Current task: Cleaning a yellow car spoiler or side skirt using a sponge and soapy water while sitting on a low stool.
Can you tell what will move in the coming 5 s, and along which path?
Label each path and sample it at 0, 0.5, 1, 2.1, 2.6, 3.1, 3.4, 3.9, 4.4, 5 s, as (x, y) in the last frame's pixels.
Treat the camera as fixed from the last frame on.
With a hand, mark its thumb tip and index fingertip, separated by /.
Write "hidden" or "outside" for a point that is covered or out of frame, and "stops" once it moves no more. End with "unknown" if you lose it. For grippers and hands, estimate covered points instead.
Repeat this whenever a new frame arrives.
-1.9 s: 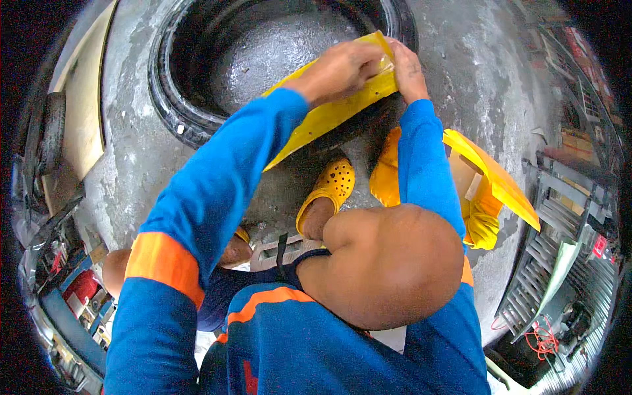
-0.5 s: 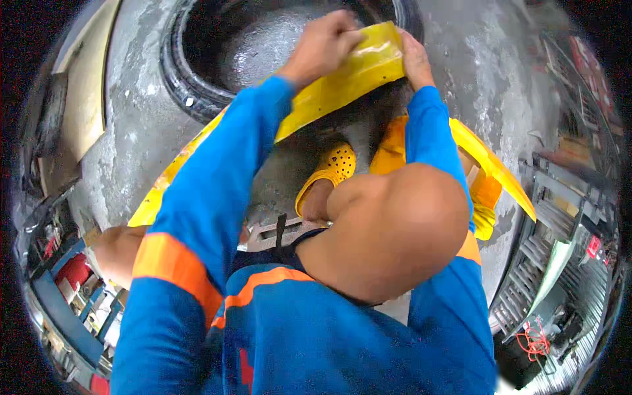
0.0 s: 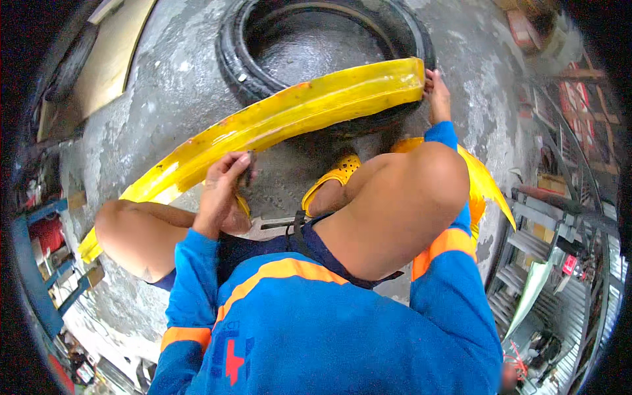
small black sanding pad: (247, 170) (286, 158) (349, 142) (370, 128) (368, 126) (366, 127) (369, 129) (365, 135) (367, 136) (363, 140)
left hand: (246, 157)/(251, 158) (287, 152)/(288, 151) (354, 134)/(353, 134) (356, 127)/(358, 129) (358, 134)/(357, 129) (360, 138)/(356, 129) (365, 142)/(359, 133) (365, 141)/(358, 138) (362, 142)/(358, 137) (355, 139)/(352, 135)
right hand: (436, 72)/(425, 69) (443, 92)/(439, 88) (428, 154)/(413, 153) (383, 127)/(381, 120) (378, 130)/(373, 117) (378, 130)/(375, 120) (379, 127)/(375, 126) (376, 132)/(373, 128) (376, 135)/(375, 126) (369, 137)/(367, 129)

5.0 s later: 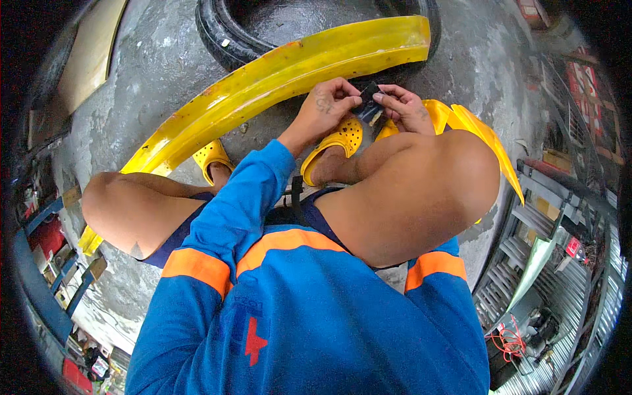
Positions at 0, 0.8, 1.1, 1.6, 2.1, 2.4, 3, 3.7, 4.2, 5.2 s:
small black sanding pad: (369, 102) (360, 101) (358, 106) (371, 96) (319, 19) (228, 73) (235, 75) (234, 74) (232, 77) (241, 57)
left hand: (360, 100)/(357, 96) (352, 90)/(364, 94) (356, 95)/(356, 105) (363, 99)/(356, 96) (311, 32)/(302, 30) (215, 86)/(212, 84) (230, 77)/(227, 78) (232, 90)/(225, 83) (227, 84)/(226, 72) (245, 69)/(240, 58)
right hand: (377, 99)/(374, 90) (376, 100)/(374, 86) (372, 104)/(370, 97) (378, 101)/(386, 92) (340, 19)/outside (243, 75)/(242, 71) (244, 65)/(243, 66) (247, 65)/(243, 62) (239, 74)/(238, 75) (248, 54)/(254, 49)

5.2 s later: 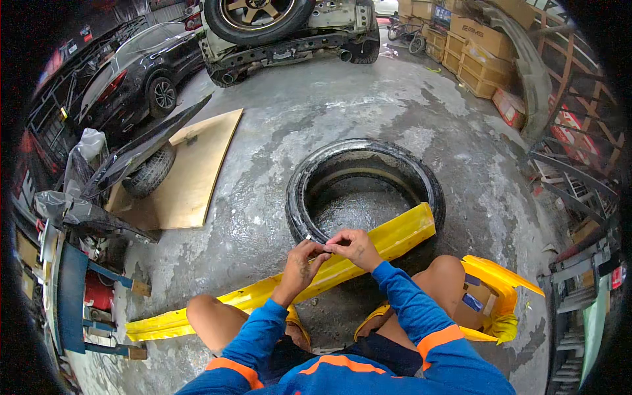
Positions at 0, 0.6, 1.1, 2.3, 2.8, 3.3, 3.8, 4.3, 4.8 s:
long yellow car spoiler: (290, 285) (290, 285) (290, 285) (301, 278) (297, 276) stops
small black sanding pad: (325, 249) (325, 272) (323, 279) (401, 235) (413, 230) (431, 220) (427, 215) (424, 211) (421, 206)
left hand: (327, 256)/(325, 249) (326, 276)/(322, 275) (323, 283)/(320, 280) (400, 237)/(398, 234) (411, 234)/(410, 232) (427, 221)/(429, 219) (423, 214)/(421, 213) (421, 215)/(421, 212) (418, 210)/(418, 209)
right hand: (328, 247)/(331, 245) (480, 252)/(481, 244) (484, 290)/(475, 292) (447, 213)/(441, 218) (436, 220)/(427, 220) (432, 222)/(427, 221) (432, 221)/(425, 220) (435, 218)/(426, 218) (430, 215)/(426, 218)

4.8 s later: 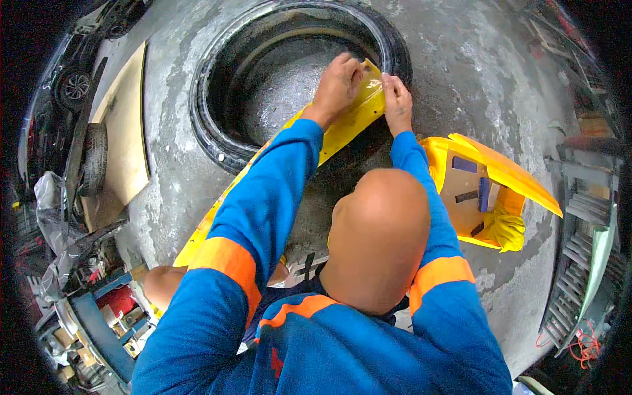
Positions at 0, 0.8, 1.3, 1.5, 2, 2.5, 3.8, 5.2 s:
long yellow car spoiler: (250, 183) (255, 181) (252, 180) (255, 181) (252, 182) (252, 181) (234, 201) (251, 191)
left hand: (360, 74)/(359, 72) (370, 82)/(372, 81) (364, 72)/(364, 73) (375, 83)/(375, 83) (365, 82)/(364, 82) (369, 85)/(367, 85) (323, 117)/(324, 113) (357, 67)/(355, 64)

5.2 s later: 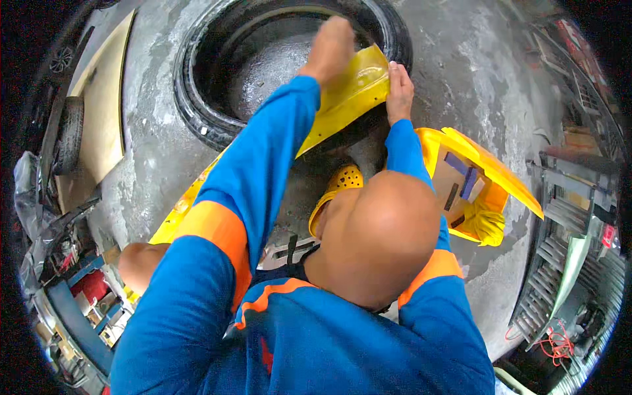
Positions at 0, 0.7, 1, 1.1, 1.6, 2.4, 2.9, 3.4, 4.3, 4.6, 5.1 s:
long yellow car spoiler: (237, 166) (228, 166) (251, 158) (256, 153) (245, 164) (251, 155) (270, 145) (281, 141) (274, 149) (249, 158) (260, 165)
small black sanding pad: hidden (379, 55) (360, 53) (354, 53) (328, 52) (378, 40) (389, 63) hidden hidden hidden (247, 145)
left hand: (364, 49)/(362, 46) (372, 60)/(378, 56) (371, 75)/(385, 72) (366, 67)/(377, 64) (334, 39)/(338, 42) (378, 51)/(388, 42) (376, 66)/(384, 67) (369, 64)/(382, 66) (379, 64)/(384, 68) (358, 47)/(372, 50) (252, 145)/(245, 144)
right hand: (394, 64)/(389, 74) (403, 62)/(395, 74) (397, 68)/(391, 79) (399, 69)/(393, 81) (382, 67)/(386, 72) (400, 73)/(383, 69) (397, 73)/(382, 69) (395, 73)/(383, 69) (397, 71)/(385, 70) (400, 73)/(387, 70) (380, 59)/(396, 69)

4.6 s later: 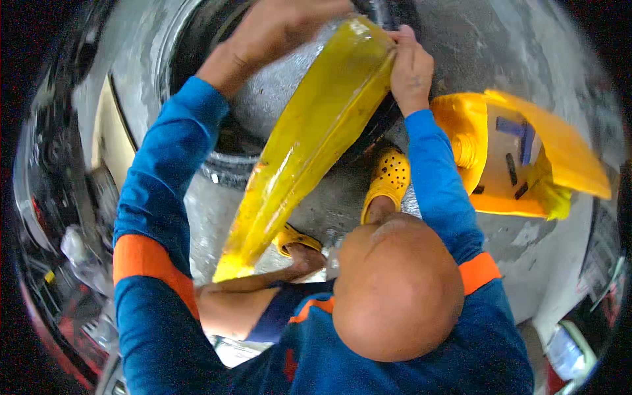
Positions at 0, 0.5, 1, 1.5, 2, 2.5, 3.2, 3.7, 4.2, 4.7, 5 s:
long yellow car spoiler: (265, 202) (288, 187) (279, 185) (271, 196) (276, 171) (258, 203) (259, 185) (240, 231) (235, 254) (239, 226) (195, 228)
small black sanding pad: hidden (254, 197) (249, 138) (248, 68) (228, 279) (209, 241) (207, 191) (156, 229) (176, 250) (191, 264) (203, 275)
left hand: (326, 27)/(348, 21) (259, 194)/(251, 196) (359, 33)/(351, 25) (258, 70)/(243, 69) (226, 276)/(230, 275) (210, 236)/(210, 238) (209, 188)/(208, 189) (162, 229)/(153, 227) (228, 314)/(230, 312) (251, 287)/(253, 284) (189, 272)/(191, 271)
right hand: (404, 35)/(386, 34) (369, 25)/(396, 29) (367, 2)/(378, 15) (377, 0)/outside unknown

